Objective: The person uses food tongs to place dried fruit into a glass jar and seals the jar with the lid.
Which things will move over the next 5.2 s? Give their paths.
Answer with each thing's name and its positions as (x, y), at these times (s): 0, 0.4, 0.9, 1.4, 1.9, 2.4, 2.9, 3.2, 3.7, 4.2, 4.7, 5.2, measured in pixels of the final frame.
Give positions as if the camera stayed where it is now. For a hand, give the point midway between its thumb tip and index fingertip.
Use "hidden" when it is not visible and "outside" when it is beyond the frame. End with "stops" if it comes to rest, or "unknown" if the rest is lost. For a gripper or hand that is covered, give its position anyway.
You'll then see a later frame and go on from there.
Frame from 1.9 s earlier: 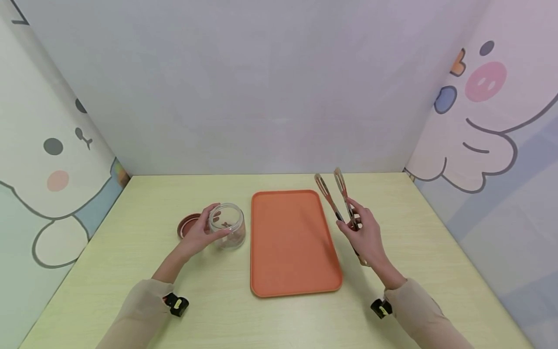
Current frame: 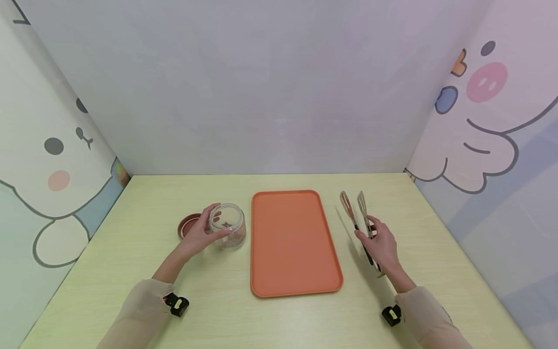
right hand: (365, 226) (365, 228) (364, 231) (364, 236) (366, 234) (353, 214) (316, 214) (297, 218) (276, 218) (263, 221) (253, 222) (246, 224)

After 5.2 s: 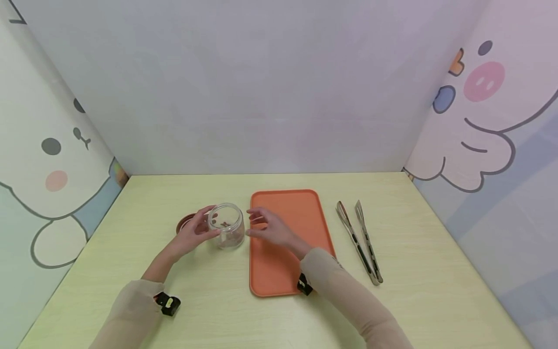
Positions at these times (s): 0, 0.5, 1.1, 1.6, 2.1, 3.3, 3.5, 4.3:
left hand: (214, 221) (215, 221) (211, 219) (176, 211) (173, 225) (184, 235) stops
right hand: (245, 224) (240, 224) (238, 224) (236, 225) (231, 225) stops

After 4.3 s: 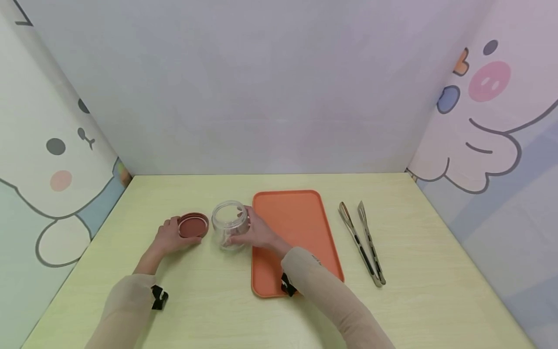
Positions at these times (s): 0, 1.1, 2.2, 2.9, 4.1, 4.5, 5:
clear glass jar: (232, 226) (246, 225) (253, 231) (255, 233) (258, 236) stops
reddish-brown jar lid: (193, 226) (190, 219) (201, 220) (217, 223) (239, 235) stops
left hand: (185, 232) (182, 220) (197, 216) (214, 220) (237, 232) stops
right hand: (231, 224) (245, 223) (253, 231) (253, 236) (255, 240) stops

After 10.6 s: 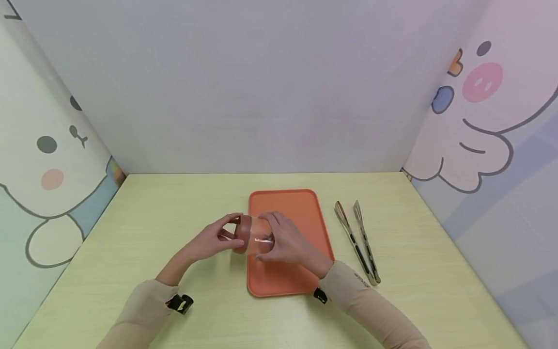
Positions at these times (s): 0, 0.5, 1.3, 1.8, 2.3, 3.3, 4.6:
reddish-brown jar lid: (243, 234) (244, 232) (242, 233) (243, 234) (244, 234) (246, 222) (249, 222)
right hand: (255, 240) (256, 239) (256, 239) (255, 239) (256, 239) (261, 231) (257, 225)

